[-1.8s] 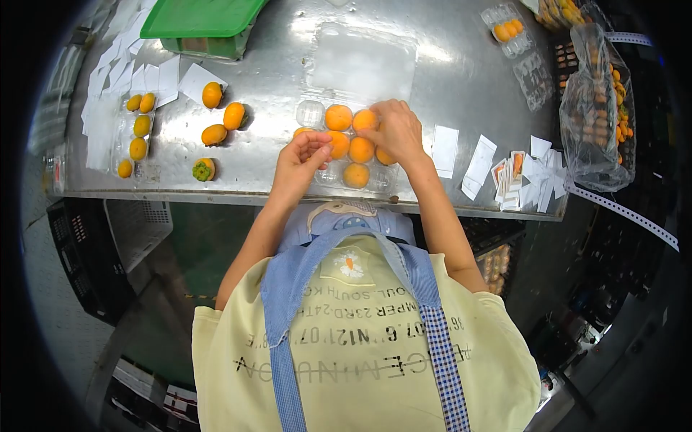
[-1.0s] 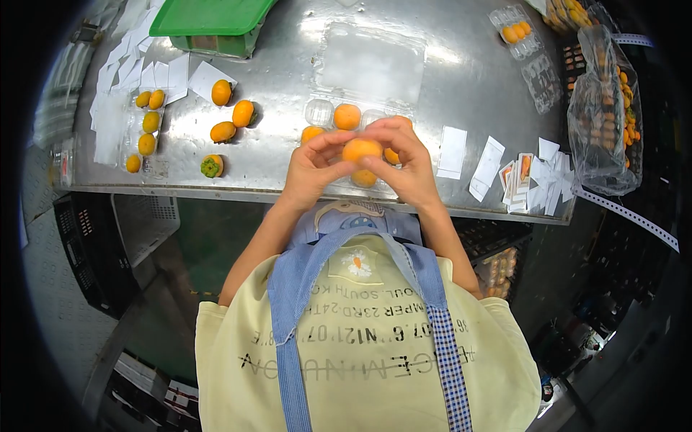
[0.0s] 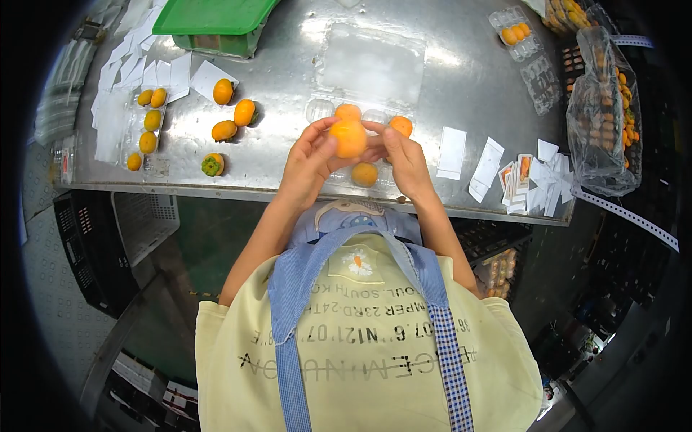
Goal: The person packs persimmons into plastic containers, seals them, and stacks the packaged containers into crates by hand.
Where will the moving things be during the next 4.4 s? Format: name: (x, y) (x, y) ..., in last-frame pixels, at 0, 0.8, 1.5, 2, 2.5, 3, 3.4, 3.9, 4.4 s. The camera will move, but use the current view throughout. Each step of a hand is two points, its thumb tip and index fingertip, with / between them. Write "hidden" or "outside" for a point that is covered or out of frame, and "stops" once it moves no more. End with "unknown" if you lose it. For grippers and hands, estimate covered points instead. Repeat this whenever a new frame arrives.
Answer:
orange persimmon: (348, 138) (352, 142) (356, 156) (374, 122) stops
orange persimmon: (347, 113) (347, 113) (347, 113) (347, 113) (343, 116) (346, 129) (348, 143) (468, 110) hidden
left hand: (334, 137)/(339, 118) (330, 134)/(345, 131) (358, 159)/(349, 138) (324, 141)/(323, 130) (320, 139)/(322, 130) (342, 149)/(331, 116) (352, 158)/(348, 123) (345, 148)/(344, 124) (319, 144)/(319, 137)
right hand: (389, 128)/(365, 126) (357, 150)/(359, 123) (356, 174)/(357, 140) (374, 131)/(379, 110) (344, 124)/(350, 104) (358, 116)/(347, 122) (364, 137)/(356, 141) (480, 108)/(461, 105) (556, 101)/(546, 94)

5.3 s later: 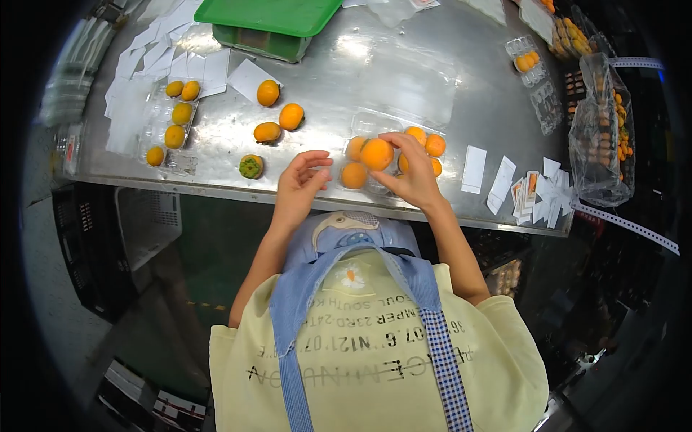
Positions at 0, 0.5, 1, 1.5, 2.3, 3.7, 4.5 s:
orange persimmon: (376, 153) (425, 151) (603, 149) hidden hidden hidden hidden
orange persimmon: (358, 148) (358, 148) (363, 148) (387, 147) (413, 173) (405, 177) (388, 165)
left hand: (326, 171)/(327, 155) (353, 156)/(350, 138) (373, 161)/(369, 137) (405, 148)/(393, 121) (421, 169)/(420, 152) (400, 158)/(415, 166) (379, 148)/(404, 152)
right hand: (376, 171)/(384, 137) (423, 162)/(432, 140) (612, 159)/(604, 146) (487, 134)/(485, 119) (428, 178)/(424, 167) (435, 158)/(418, 178) (426, 160)/(416, 168)

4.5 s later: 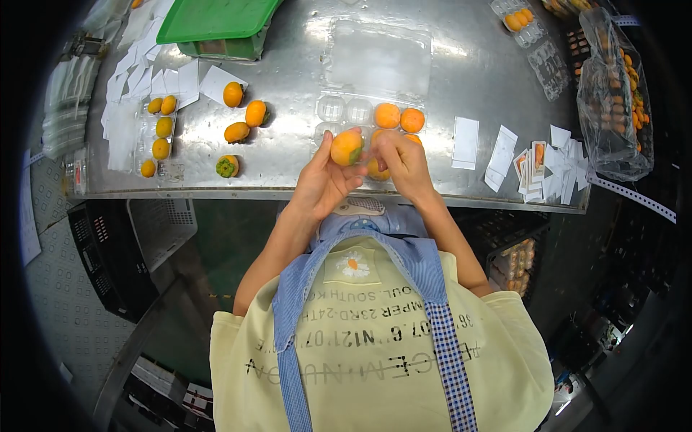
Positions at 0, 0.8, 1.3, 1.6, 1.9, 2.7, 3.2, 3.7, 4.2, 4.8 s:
orange persimmon: (347, 149) (403, 132) hidden hidden hidden hidden hidden hidden hidden hidden
yellowish persimmon: (377, 168) (377, 168) (377, 168) (377, 168) (379, 167) (367, 155) (358, 159) (367, 156) (365, 158) (424, 162)
left hand: (326, 134)/(360, 134) (356, 141)/(355, 126) (357, 152)/(361, 148) (339, 153)/(339, 146) (333, 150)/(331, 143) (351, 148)/(363, 141) (342, 146)/(363, 150) (360, 167)/(359, 131) (366, 180)/(358, 135) (333, 157)/(327, 135)
right hand: (380, 139)/(373, 149) (400, 144)/(402, 114) (578, 77)/(575, 67) (460, 113)/(457, 104) (386, 181)/(385, 156) (366, 173)/(378, 137) (370, 161)/(369, 144) (388, 144)/(376, 139) (378, 159)/(369, 149) (420, 180)/(435, 151)

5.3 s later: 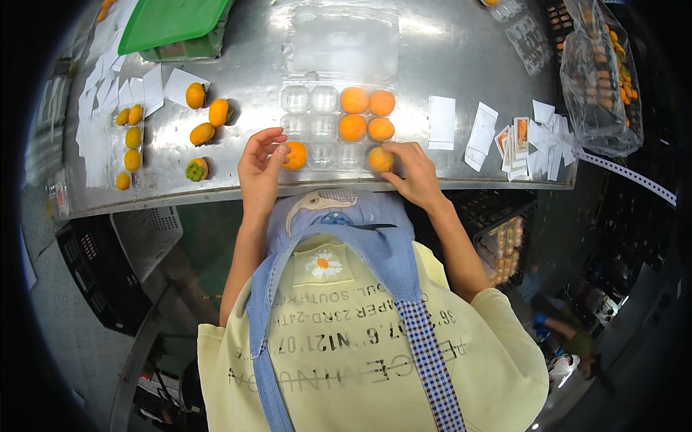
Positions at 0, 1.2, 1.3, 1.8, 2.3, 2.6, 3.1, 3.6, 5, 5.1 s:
orange persimmon: (293, 156) (295, 156) (302, 159) (312, 162) (314, 160) (316, 159) (319, 160) (300, 145) (348, 154) (350, 157)
left hand: (285, 148)/(281, 130) (309, 173)/(290, 134) (315, 173)/(295, 135) (320, 175)/(310, 143) (324, 179)/(310, 139) (321, 178)/(312, 138) (328, 179)/(318, 140) (287, 152)/(300, 127) (282, 143)/(302, 136) (278, 144)/(296, 137)
right hand: (388, 173)/(390, 147) (345, 159)/(343, 141) (331, 166)/(328, 139) (319, 165)/(316, 143) (324, 148)/(313, 144) (323, 147)/(313, 147) (329, 141)/(322, 146) (338, 131)/(322, 136) (347, 170)/(347, 139) (350, 173)/(351, 144)

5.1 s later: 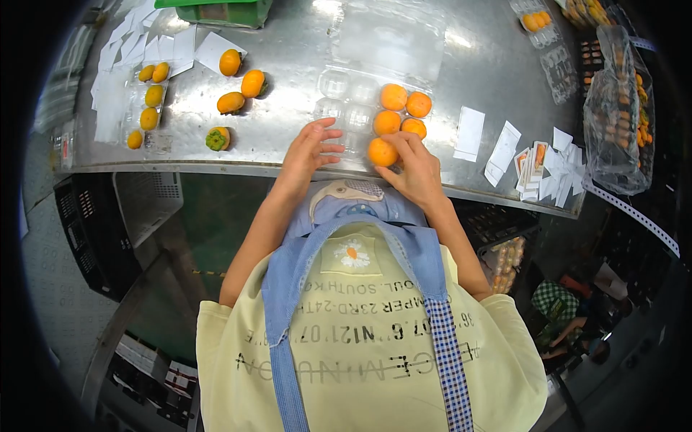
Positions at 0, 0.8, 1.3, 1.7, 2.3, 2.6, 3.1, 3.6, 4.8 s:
orange persimmon: (387, 123) (387, 123) (383, 125) (374, 132) (395, 123) (387, 123) stops
yellow persimmon with green calyx: (217, 138) (217, 138) (217, 138) (217, 138) (217, 138) (217, 138) (214, 138) (255, 139) (326, 93)
left hand: (317, 124)/(334, 121) (325, 135)/(332, 130) (350, 137)/(352, 125) (376, 155)/(366, 113) (327, 134)/(320, 107) (312, 133)/(310, 114) (223, 137)/(208, 123) (231, 127)/(269, 113) (285, 123)/(306, 127)
right hand: (381, 167)/(387, 138) (384, 138)/(394, 113) (384, 139)/(393, 112) (389, 149)/(390, 116) (397, 137)/(404, 111) (392, 138)/(396, 112) (393, 126)/(397, 112) (339, 141)/(334, 131) (330, 106)/(333, 75)

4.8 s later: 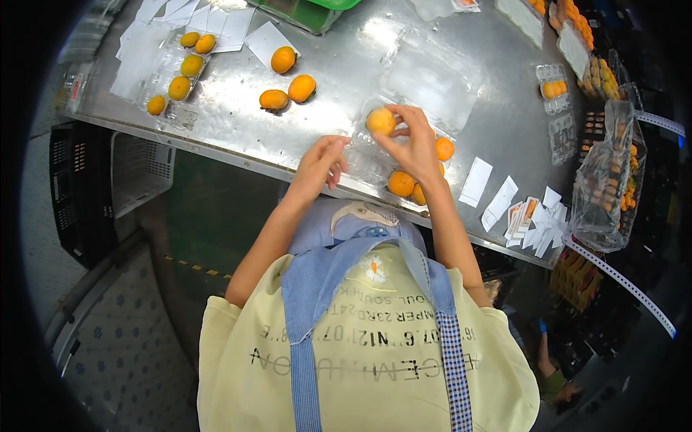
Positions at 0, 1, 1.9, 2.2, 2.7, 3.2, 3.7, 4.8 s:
oval orange persimmon: (302, 89) (299, 88) (332, 111) (371, 127) (357, 162) (351, 163) (352, 162) (363, 135)
oval orange persimmon: (274, 99) (269, 107) (268, 118) (269, 117) (269, 116) (269, 116) hidden (324, 130)
left hand: (339, 139)/(351, 146) (273, 115)/(255, 92) (276, 128)/(256, 105) stops
right hand: (379, 134)/(389, 107) (292, 97)/(299, 72) (330, 129)/(335, 92) (364, 146)/(378, 109) (360, 176)/(364, 146) (360, 178)/(351, 148) (356, 177)/(354, 147) (343, 151)/(353, 121)

